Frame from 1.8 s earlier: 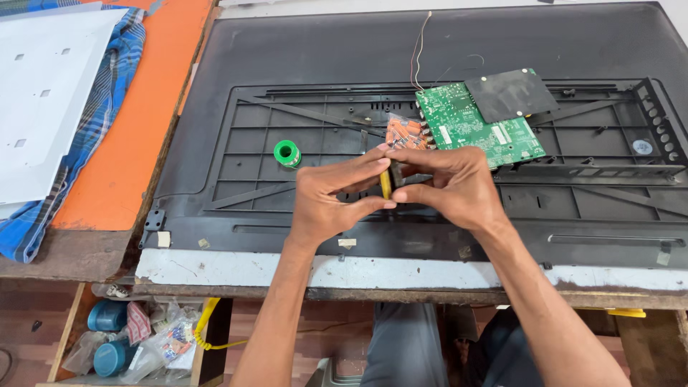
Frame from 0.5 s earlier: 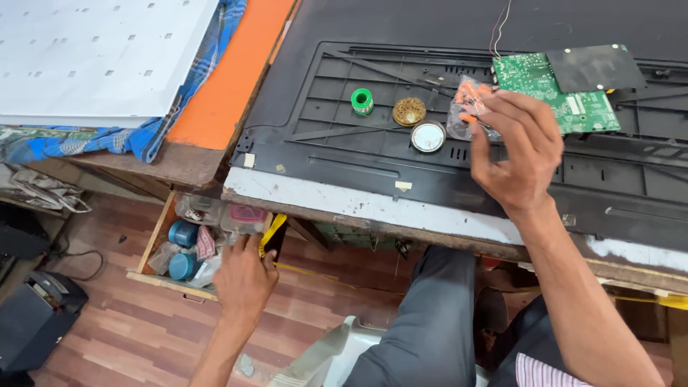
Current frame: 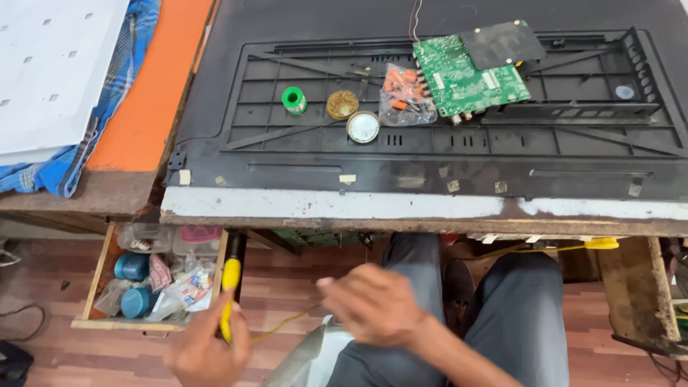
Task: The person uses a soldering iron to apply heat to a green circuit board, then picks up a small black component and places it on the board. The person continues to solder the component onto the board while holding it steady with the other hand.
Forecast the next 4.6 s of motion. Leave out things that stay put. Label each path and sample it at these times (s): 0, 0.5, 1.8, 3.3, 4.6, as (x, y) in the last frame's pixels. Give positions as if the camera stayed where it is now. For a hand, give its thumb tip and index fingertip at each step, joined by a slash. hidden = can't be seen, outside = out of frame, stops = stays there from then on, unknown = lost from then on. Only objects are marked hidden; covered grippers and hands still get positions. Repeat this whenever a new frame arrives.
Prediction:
yellow soldering iron: (229, 288) (329, 307) outside (480, 95) (592, 32)
plastic bag of orange components: (406, 96) (406, 96) (406, 96) (297, 31) (287, 44)
left hand: (231, 311)/(226, 293) (348, 359)/(335, 312) (464, 303)/(486, 271) (286, 40)/(289, 28) (422, 49)/(407, 46)
right hand: (328, 299)/(323, 279) (320, 331)/(319, 317) outside (496, 104)/(489, 81) (618, 30)/(598, 27)

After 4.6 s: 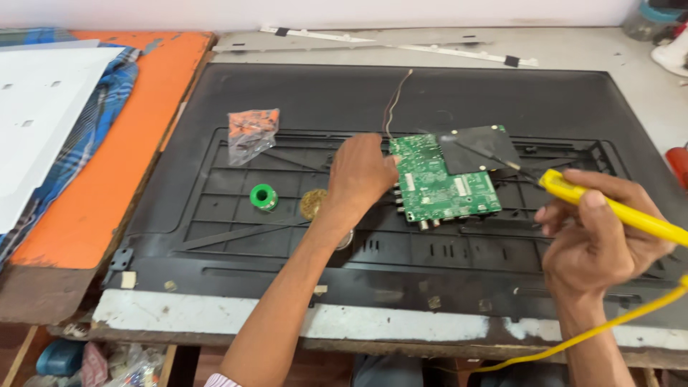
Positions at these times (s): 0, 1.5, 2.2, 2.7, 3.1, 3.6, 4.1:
yellow soldering iron: (564, 189) outside (643, 121) (609, 172) (601, 205) (589, 215) (586, 213)
green circuit board: (451, 174) (584, 171) (528, 177) (459, 163) (461, 164) (466, 164) (467, 164)
left hand: (394, 159)/(379, 153) (610, 201)/(610, 131) (532, 151)/(539, 134) (446, 129)/(459, 125) (424, 128)/(442, 131) (438, 150)/(458, 125) (439, 148)/(460, 123)
right hand: (591, 197)/(570, 184) (663, 174)/outside (564, 181)/(635, 135) (665, 212)/(621, 159) (635, 204)/(593, 200) (620, 211)/(586, 201) (615, 213)/(583, 202)

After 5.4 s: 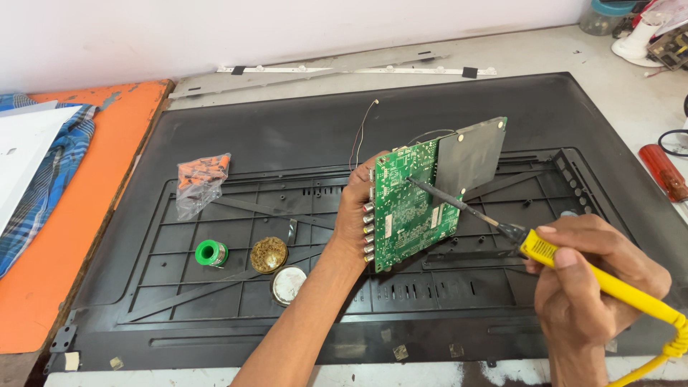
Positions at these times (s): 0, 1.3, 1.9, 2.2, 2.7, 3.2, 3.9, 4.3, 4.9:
yellow soldering iron: (546, 250) (548, 230) (547, 249) (550, 245) (555, 247) (557, 249) (550, 253) (548, 254) (555, 256)
left hand: (392, 178)/(401, 168) (391, 179)/(398, 169) (393, 179)/(399, 170) (394, 180)/(396, 177) (400, 185)/(417, 142) (405, 182)/(429, 141) stops
right hand: (566, 252)/(547, 232) (570, 217)/(549, 221) (563, 238)/(551, 240) (567, 231)/(553, 235) (575, 233)/(556, 240) (578, 235)/(559, 243) (569, 239)/(556, 242) (567, 241)/(556, 239) (583, 249)/(568, 251)

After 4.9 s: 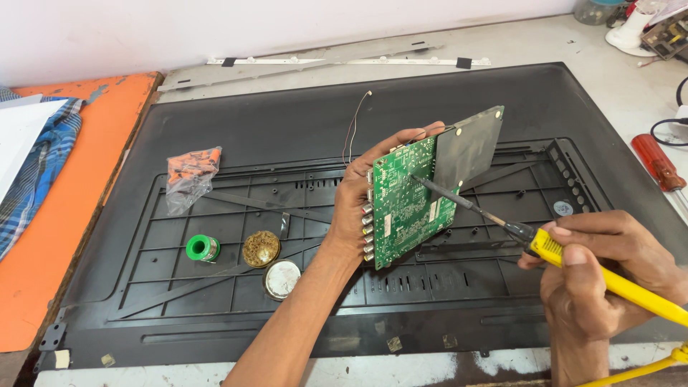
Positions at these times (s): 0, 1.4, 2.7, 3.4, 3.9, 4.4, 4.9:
yellow soldering iron: (553, 249) (523, 259) (503, 269) (316, 278) (290, 251) (365, 213) (530, 228)
green circuit board: (427, 189) (431, 186) (433, 184) (432, 170) (436, 167) (428, 155) (417, 184)
left hand: (395, 163)/(425, 132) (379, 158)/(409, 154) (385, 157)/(410, 150) (391, 151)/(400, 163) (403, 147)/(410, 158) (390, 143)/(399, 161) (372, 153)/(392, 159)
right hand: (581, 242)/(566, 245) (543, 251)/(546, 254) (511, 268)/(515, 264) (314, 273)/(321, 259) (279, 243)/(280, 236) (379, 209)/(377, 206) (537, 213)/(523, 214)

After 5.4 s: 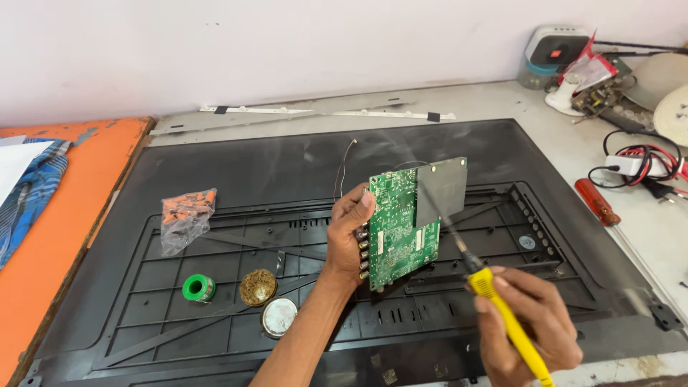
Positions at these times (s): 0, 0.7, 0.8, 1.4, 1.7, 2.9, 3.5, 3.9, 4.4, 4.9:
yellow soldering iron: (485, 287) (458, 314) stops
green circuit board: (412, 220) (423, 223) stops
left hand: (368, 193)/(390, 200) (376, 206)/(397, 202) (377, 206)/(397, 204) (379, 208)/(398, 198) (382, 211)/(396, 202) (382, 211)/(394, 206) (381, 212)/(394, 203) (382, 210)/(393, 206) (377, 207)/(399, 202) (381, 208)/(406, 204)
right hand: (488, 293)/(500, 281) (448, 321)/(464, 318) (448, 322)/(464, 320) (449, 327)/(466, 326) (446, 331)/(460, 327) (446, 327)/(464, 326) (447, 327)/(463, 325) (451, 325)/(467, 319) stops

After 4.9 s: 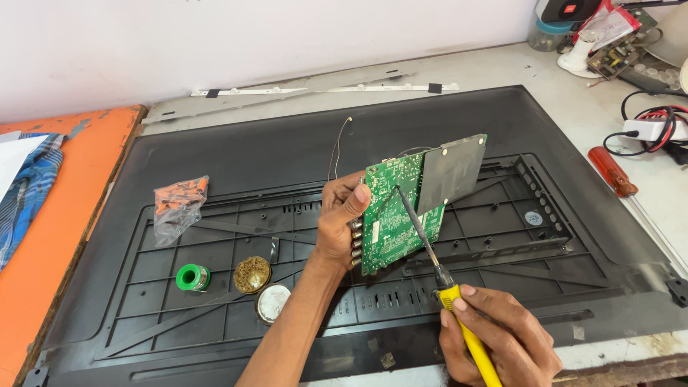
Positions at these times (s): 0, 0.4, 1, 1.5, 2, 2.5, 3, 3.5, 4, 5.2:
yellow soldering iron: (450, 299) (452, 298) (452, 296) (464, 297) (477, 292) (476, 292) (483, 283) stops
left hand: (364, 189)/(394, 183) (363, 187)/(387, 188) (362, 185)/(387, 187) (356, 184)/(384, 186) (367, 186)/(384, 180) (371, 189)/(384, 178) (372, 191)/(386, 178) (383, 190)/(392, 168) (389, 187)/(405, 151) (382, 181)/(392, 162)
right hand: (445, 306)/(462, 302) (447, 305)/(463, 301) (446, 304)/(463, 300) (461, 301)/(478, 298) (481, 294)/(492, 290) (481, 296)/(490, 287) (496, 284)/(494, 280) (504, 285)/(498, 277) (504, 284)/(499, 277) (499, 283)/(493, 276)

